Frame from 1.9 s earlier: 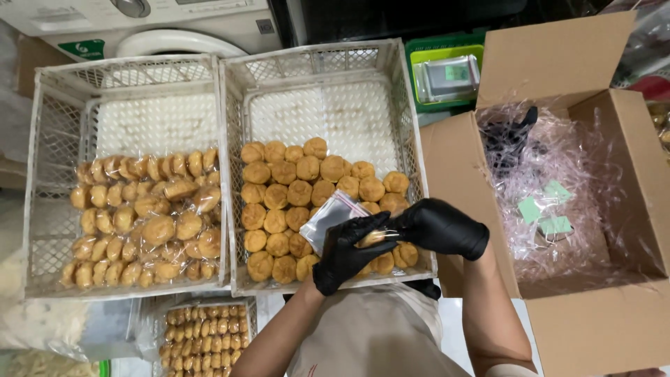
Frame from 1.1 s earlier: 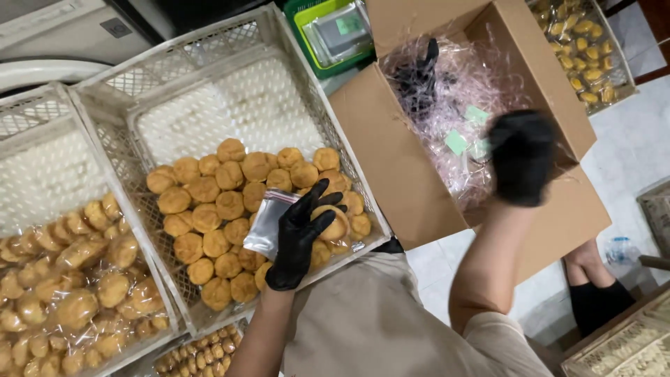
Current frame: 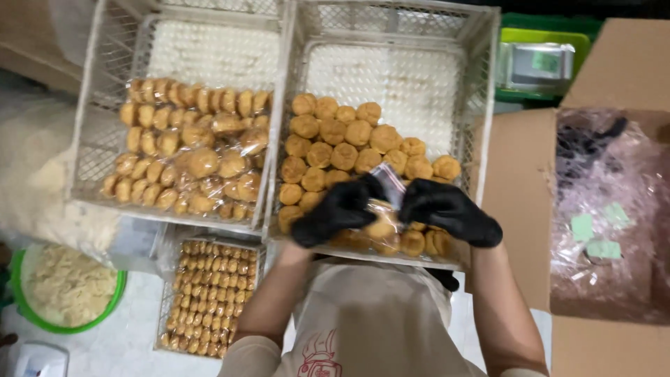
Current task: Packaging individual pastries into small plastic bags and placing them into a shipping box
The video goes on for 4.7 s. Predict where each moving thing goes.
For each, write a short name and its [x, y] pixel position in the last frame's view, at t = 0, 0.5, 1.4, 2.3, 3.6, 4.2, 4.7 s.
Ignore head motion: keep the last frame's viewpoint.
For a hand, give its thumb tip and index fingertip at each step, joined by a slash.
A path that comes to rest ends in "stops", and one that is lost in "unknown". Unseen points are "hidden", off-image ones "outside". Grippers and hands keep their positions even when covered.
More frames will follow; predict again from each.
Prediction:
round golden pastry: hidden [382, 139] [395, 193] [425, 169] [416, 203] [427, 224] [430, 197]
small clear plastic bag: hidden hidden [374, 191] [422, 166] [419, 200] [429, 217] [431, 195]
stack of clear plastic bags: [385, 186] [385, 186] [372, 196] [386, 188] [374, 188] stops
left hand: [357, 183]/[354, 151] [356, 175]/[318, 136] [366, 165]/[360, 147] [409, 183]/[412, 173] [440, 209]/[440, 180] [439, 210]/[442, 180] [426, 176]/[434, 155]
right hand: [410, 217]/[401, 207] [376, 141]/[382, 129] [389, 194]/[391, 177] [434, 155]/[448, 156] [443, 208]/[433, 211] [435, 191]/[453, 187] [642, 196]/[629, 186]

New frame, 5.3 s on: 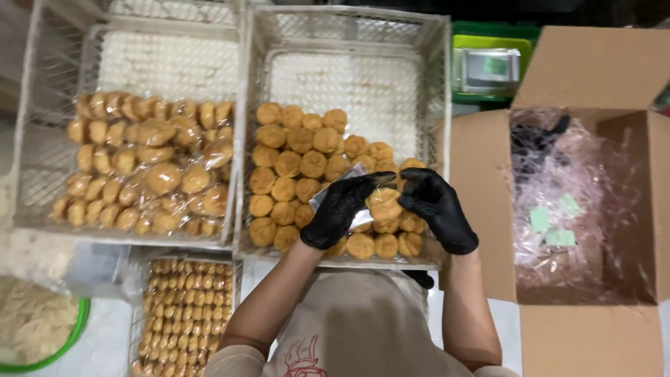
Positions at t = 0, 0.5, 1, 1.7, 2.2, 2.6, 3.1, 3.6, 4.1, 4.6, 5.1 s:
round golden pastry: [384, 203] [279, 185] hidden hidden hidden hidden hidden hidden hidden hidden hidden
small clear plastic bag: [384, 199] [279, 185] hidden hidden hidden hidden hidden hidden hidden hidden hidden
round golden pastry in a clear bag: hidden hidden hidden [140, 102] [213, 101] hidden hidden hidden hidden hidden hidden
round golden pastry in a clear bag: hidden hidden hidden [136, 135] [134, 122] [165, 63] [221, 91] [222, 93] hidden hidden hidden
round golden pastry in a clear bag: hidden hidden hidden hidden hidden [170, 132] [170, 132] [168, 133] [174, 62] hidden hidden
left hand: [374, 179]/[383, 170] [298, 192]/[281, 169] [201, 173]/[102, 171] [149, 147]/[127, 133] [146, 124]/[121, 93] [169, 72]/[159, 33] [223, 98]/[221, 95] [180, 135]/[183, 116] [192, 74]/[199, 70] [185, 66]/[190, 45] [48, 126]/[41, 122]
right hand: [395, 200]/[402, 173] [380, 188]/[374, 175] [328, 155]/[328, 148] [185, 108]/[184, 103] [235, 94]/[236, 94] [237, 95]/[244, 85] [221, 76]/[226, 63] [224, 91]/[220, 82] [213, 87]/[217, 71] [186, 91]/[202, 78] [149, 117]/[148, 103]

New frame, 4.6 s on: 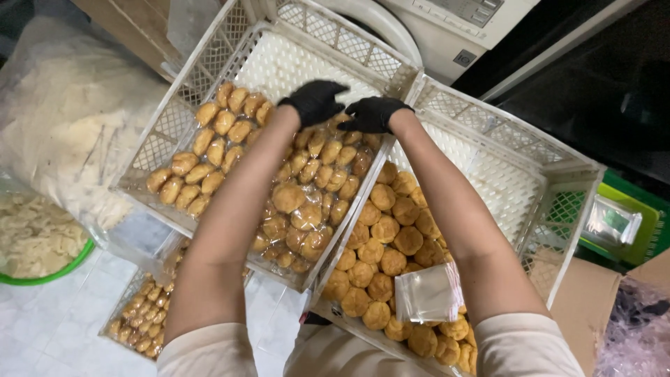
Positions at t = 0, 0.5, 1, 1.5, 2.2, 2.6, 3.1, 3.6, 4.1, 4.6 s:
round golden pastry in a clear bag: hidden [310, 136] [319, 126] [323, 115] [315, 114] [308, 113] stops
round golden pastry in a clear bag: hidden [190, 146] [257, 138] [286, 77] [309, 107] [294, 105] stops
round golden pastry in a clear bag: hidden hidden hidden hidden hidden [263, 163] [291, 72] [292, 101] [290, 101] [278, 88]
round golden pastry in a clear bag: hidden hidden hidden hidden hidden hidden [237, 170] [253, 60] [277, 93] hidden
left hand: [344, 107]/[354, 88] [215, 125]/[208, 117] [260, 148]/[265, 123] [286, 98]/[290, 54] [305, 121]/[305, 75] [264, 152]/[265, 121] [215, 160]/[238, 138] [260, 55]/[254, 33] [277, 106]/[281, 71] [226, 146]/[228, 122]
right hand: [336, 131]/[345, 117] [300, 147]/[300, 130] [324, 109]/[312, 101] [324, 121]/[312, 108] [313, 115]/[319, 103] [268, 182]/[254, 153] [299, 73]/[291, 50] [303, 101]/[287, 86] [299, 102]/[294, 80] [266, 207]/[256, 171]

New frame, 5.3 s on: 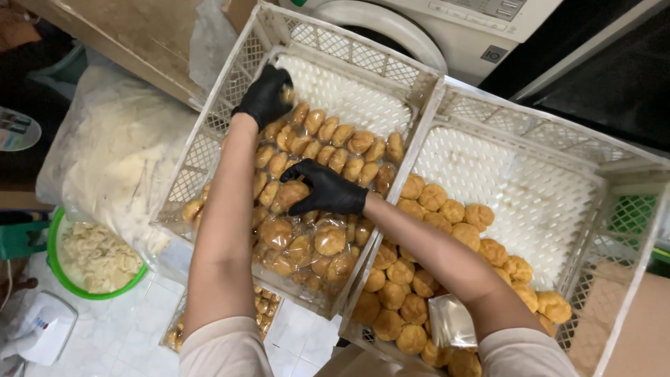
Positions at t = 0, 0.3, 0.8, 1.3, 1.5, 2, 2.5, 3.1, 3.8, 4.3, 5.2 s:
round golden pastry in a clear bag: [291, 195] [296, 176] [312, 139] [258, 82] [275, 106] [260, 107] hidden hidden hidden hidden hidden
round golden pastry in a clear bag: hidden hidden hidden [329, 241] [329, 241] [327, 243] [276, 84] [264, 104] [253, 101] hidden hidden
round golden pastry in a clear bag: hidden hidden hidden hidden hidden hidden hidden hidden [245, 150] [251, 72] [247, 94]
round golden pastry in a clear bag: hidden hidden hidden hidden hidden hidden hidden [278, 238] [253, 214] [199, 200] hidden
left hand: [288, 102]/[292, 87] [292, 102]/[296, 95] [329, 170]/[331, 125] [261, 75]/[257, 55] [286, 101]/[274, 103] [254, 112]/[198, 72] [292, 270]/[285, 240] [290, 279]/[274, 231] [250, 226]/[238, 200] [207, 188]/[175, 179] [215, 186]/[219, 205]
right hand: [290, 212]/[282, 177] [290, 197]/[287, 156] [306, 148]/[323, 112] [324, 137]/[320, 122] [325, 136]/[322, 126] [341, 279]/[309, 236] [281, 84]/[274, 69] [273, 98]/[257, 101] [236, 166]/[228, 157] [255, 77]/[236, 61] [276, 108]/[282, 108]

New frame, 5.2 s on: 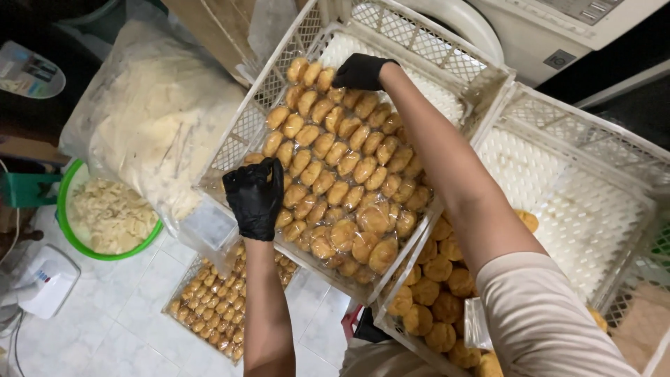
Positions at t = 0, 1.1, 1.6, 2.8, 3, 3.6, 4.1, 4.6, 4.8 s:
round golden pastry: hidden [528, 219] [528, 219] [528, 219] [529, 216] [541, 336] [612, 360] outside outside
small clear plastic bag: hidden hidden hidden hidden hidden [546, 333] [620, 369] outside outside
stack of clear plastic bags: [478, 323] [478, 323] [478, 323] [531, 316] [506, 308] [523, 315] [527, 318] [529, 314] [529, 312]
left hand: [273, 155]/[273, 176] [282, 158]/[280, 174] [286, 162]/[282, 164] [545, 320]/[529, 280] [504, 294]/[526, 281] [542, 312]/[538, 305] [554, 339]/[561, 333] outside outside
right hand: [333, 84]/[336, 86] [417, 143]/[437, 134] [415, 144]/[420, 118] [574, 224]/[567, 224] [528, 224]/[540, 209] [544, 347]/[548, 317] [633, 364]/[667, 367] outside outside

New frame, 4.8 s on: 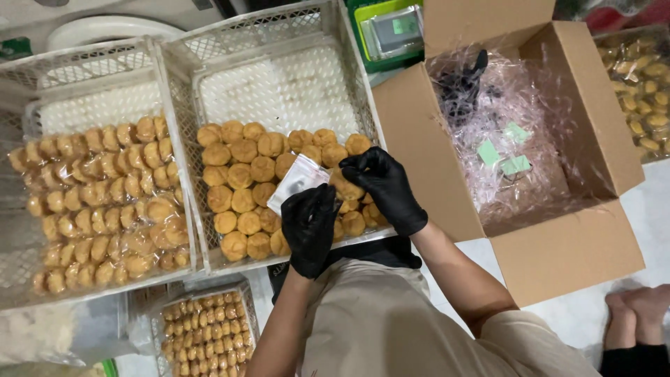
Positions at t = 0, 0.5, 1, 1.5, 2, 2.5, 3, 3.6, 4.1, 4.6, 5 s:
round golden pastry: [349, 183] [336, 199] [353, 219] [353, 229] [369, 226] [348, 215] [345, 210] [329, 247] [301, 221] [363, 207] [355, 198]
small clear plastic bag: [347, 182] [334, 199] [354, 217] [353, 225] [370, 222] [349, 213] [345, 206] [328, 241] [298, 215] [362, 205] [355, 198]
stack of clear plastic bags: [299, 184] [296, 191] [301, 194] stops
left hand: [340, 192]/[324, 183] [346, 217]/[322, 187] [370, 234]/[350, 213] [354, 217]/[344, 193] [379, 214]/[370, 188] [343, 203]/[343, 174] [335, 225]/[341, 175] [320, 222]/[315, 213] [299, 222]/[279, 196] [297, 186]/[287, 172] [287, 188]/[284, 171]
right hand: [344, 170]/[359, 170] [339, 198]/[340, 180] [360, 222]/[361, 209] [352, 206]/[360, 196] [370, 201]/[380, 188] [502, 144]/[511, 128] [382, 194]/[384, 188] [347, 225]/[334, 220] [297, 222]/[290, 200] [345, 190]/[345, 185] [274, 144]/[267, 122]

